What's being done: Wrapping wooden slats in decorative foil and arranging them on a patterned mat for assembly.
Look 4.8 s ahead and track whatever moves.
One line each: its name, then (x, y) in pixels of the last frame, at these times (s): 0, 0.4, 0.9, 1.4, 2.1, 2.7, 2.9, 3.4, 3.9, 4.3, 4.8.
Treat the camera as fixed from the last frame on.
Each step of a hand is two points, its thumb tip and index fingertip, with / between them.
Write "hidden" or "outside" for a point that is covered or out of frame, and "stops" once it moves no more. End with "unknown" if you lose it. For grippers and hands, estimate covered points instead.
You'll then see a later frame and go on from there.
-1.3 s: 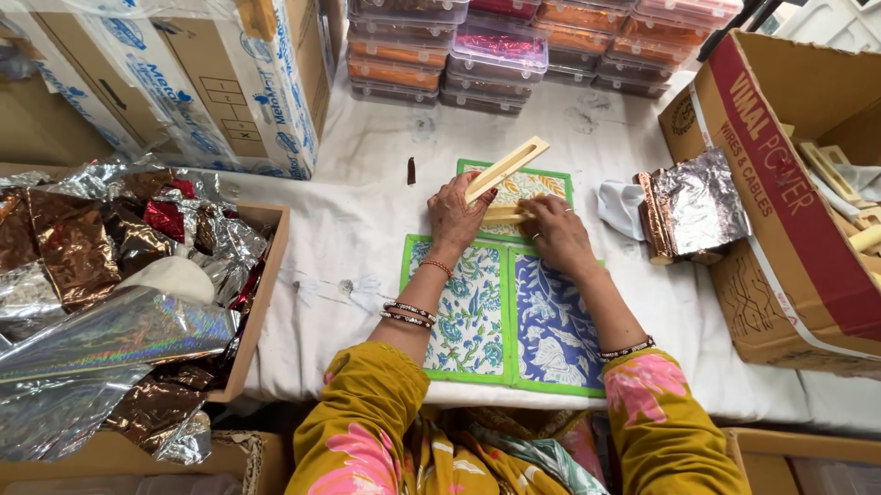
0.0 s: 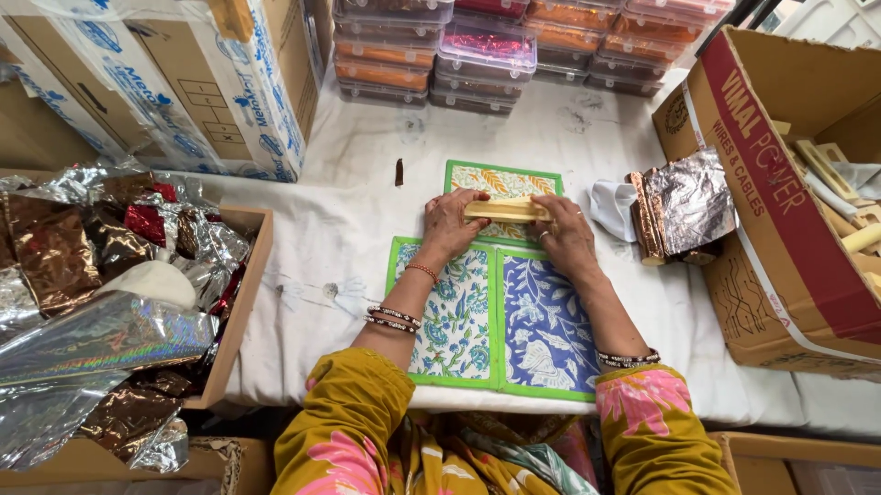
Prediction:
left hand: (490, 226)/(488, 202) (479, 198)/(471, 187) (495, 211)/(490, 204) (484, 224)/(480, 180) (487, 215)/(477, 172) (491, 212)/(483, 202) (491, 220)/(486, 208) (492, 223)/(500, 195) (488, 226)/(495, 197) (488, 226)/(492, 198) (504, 216)/(518, 194)
right hand: (542, 230)/(530, 201) (547, 214)/(558, 186) (541, 226)/(546, 187) (550, 215)/(554, 199) (547, 210)/(550, 197) (546, 217)/(546, 214) (539, 222)/(537, 213) (531, 228)/(529, 200) (529, 228)/(523, 198) stops

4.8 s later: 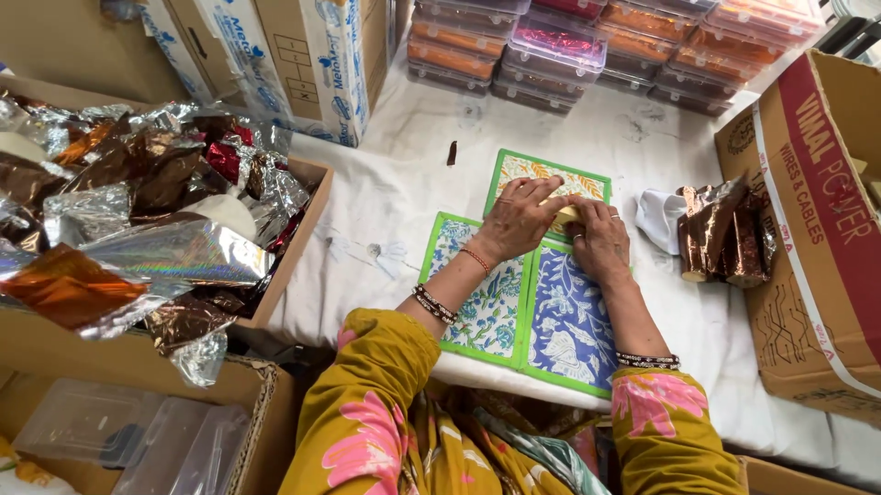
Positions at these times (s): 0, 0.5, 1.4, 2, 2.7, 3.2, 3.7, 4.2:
stack of pale wooden slats: (562, 212) (548, 208) (550, 209) (562, 211) (552, 206) (562, 214) (579, 194) (593, 178)
brown and silver foil sheet: hidden hidden (147, 151) (528, 219) (501, 132) (538, 162) (498, 146) (550, 195)
left hand: (552, 211)/(570, 192) (389, 178)/(391, 134) (126, 161)/(109, 159) (497, 220)/(500, 213) (502, 166)/(513, 159) (519, 186)/(535, 177) (486, 167)/(489, 167) (540, 215)/(550, 223)
right hand: (572, 229)/(571, 198) (574, 230)/(574, 198) (574, 230)/(576, 200) (578, 231)/(579, 200) (574, 231)/(578, 199) (578, 232)/(580, 202) (597, 224)/(605, 194) (611, 207)/(626, 184)

